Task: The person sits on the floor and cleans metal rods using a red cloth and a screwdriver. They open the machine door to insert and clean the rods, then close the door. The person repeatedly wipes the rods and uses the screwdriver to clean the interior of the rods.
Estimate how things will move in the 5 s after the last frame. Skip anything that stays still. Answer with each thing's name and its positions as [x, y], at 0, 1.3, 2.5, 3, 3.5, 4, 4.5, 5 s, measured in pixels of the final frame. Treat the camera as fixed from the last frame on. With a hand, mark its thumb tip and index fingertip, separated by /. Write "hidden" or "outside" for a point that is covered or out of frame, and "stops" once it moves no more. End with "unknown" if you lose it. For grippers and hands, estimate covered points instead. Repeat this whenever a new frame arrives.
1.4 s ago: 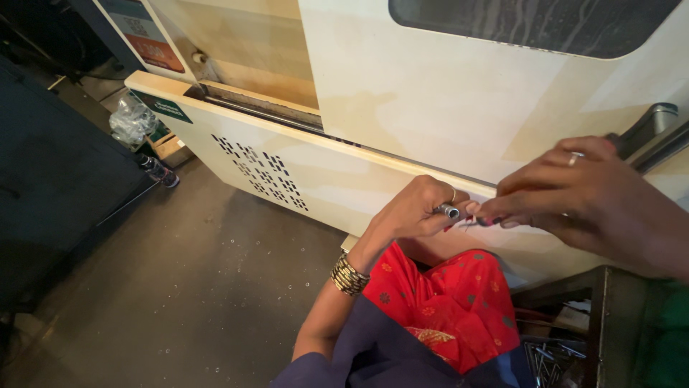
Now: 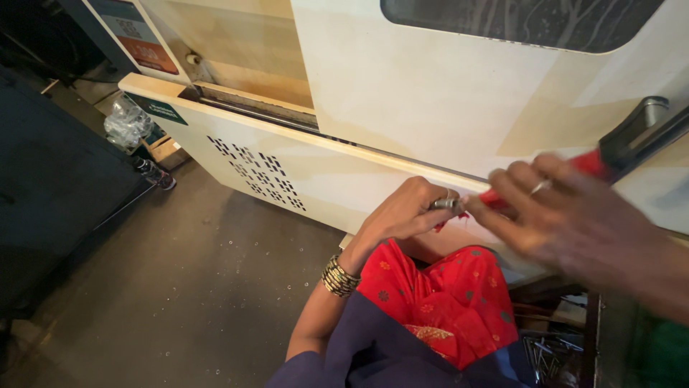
hollow metal rod: [441, 204] [438, 205] [444, 200] [436, 201] [431, 202] [437, 197] [429, 188] [429, 206]
red-handled screwdriver-like tool: [549, 179] [554, 223] [556, 211] [509, 268] [549, 197] [546, 214] [509, 241] [525, 234]
small red cloth: [446, 223] [472, 178] [457, 186] [453, 182] [454, 183] [454, 177] [442, 170] [454, 188]
left hand: [459, 209]/[452, 217] [461, 202]/[461, 187] [445, 204]/[449, 184] [446, 189]/[446, 183] [453, 195]/[448, 184] [443, 192]/[446, 178] [433, 179]/[437, 173] [459, 202]/[445, 193]
right hand: [525, 207]/[485, 191] [533, 250]/[507, 209] [509, 217]/[484, 190] [485, 271]/[463, 260] [534, 222]/[486, 204] [511, 209]/[478, 187] [490, 254]/[465, 233] [519, 254]/[499, 214]

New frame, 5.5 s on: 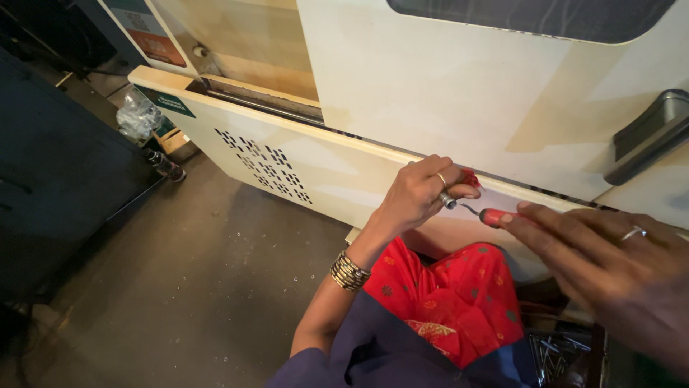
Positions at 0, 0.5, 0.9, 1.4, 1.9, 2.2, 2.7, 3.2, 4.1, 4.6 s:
red-handled screwdriver-like tool: [517, 221] [550, 217] [567, 202] [552, 196] [534, 190] [549, 189] [589, 223] [522, 227] [520, 217] [504, 201]
small red cloth: [469, 178] [478, 187] [461, 226] [462, 228] [456, 232] [456, 217] [456, 190] [471, 178] [464, 161] [453, 163]
left hand: [474, 192]/[457, 185] [464, 201]/[476, 185] [472, 214]/[469, 216] [476, 216]/[480, 215] [470, 220]/[453, 227] [454, 191]/[455, 187] [470, 186]/[456, 188] [476, 191]/[460, 186] [472, 174]/[451, 170] [462, 173]/[444, 171]
right hand: [555, 267]/[514, 215] [554, 246]/[499, 209] [578, 235]/[512, 206] [556, 217]/[516, 208] [529, 232]/[483, 207] [540, 208]/[500, 181] [578, 240]/[566, 205] [563, 259]/[529, 220] [536, 234]/[498, 201] [556, 238]/[515, 198]

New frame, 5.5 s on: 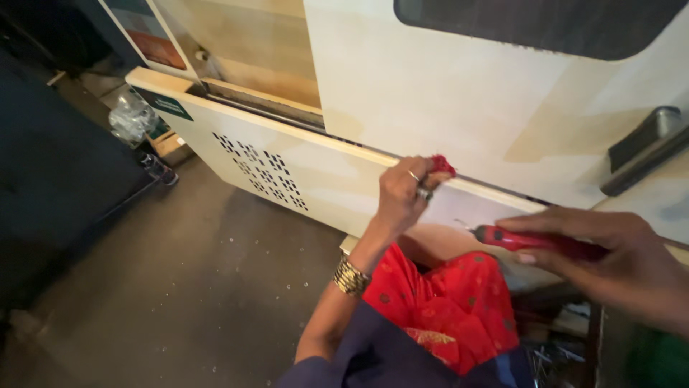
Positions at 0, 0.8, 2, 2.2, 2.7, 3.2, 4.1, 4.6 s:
hollow metal rod: [424, 193] [442, 196] [458, 198] [457, 201] [437, 199] [439, 203] [518, 241] [545, 328]
red-handled screwdriver-like tool: [538, 241] [552, 229] [548, 204] [548, 206] [529, 281] [556, 261] [610, 318] [625, 349]
small red cloth: [442, 166] [474, 167] [478, 182] [471, 189] [461, 174] [474, 188] [564, 234] [585, 319]
left hand: [454, 175]/[438, 172] [471, 188]/[462, 174] [465, 204]/[475, 183] [461, 207]/[471, 185] [454, 191]/[455, 180] [468, 200]/[460, 192] [546, 240]/[547, 232] [571, 306]/[555, 321]
right hand: [521, 257]/[499, 224] [551, 248]/[531, 209] [541, 219]/[515, 203] [541, 218]/[506, 201] [528, 296]/[500, 269] [572, 274]/[558, 249] [597, 325]/[609, 298] [619, 353]/[623, 344]

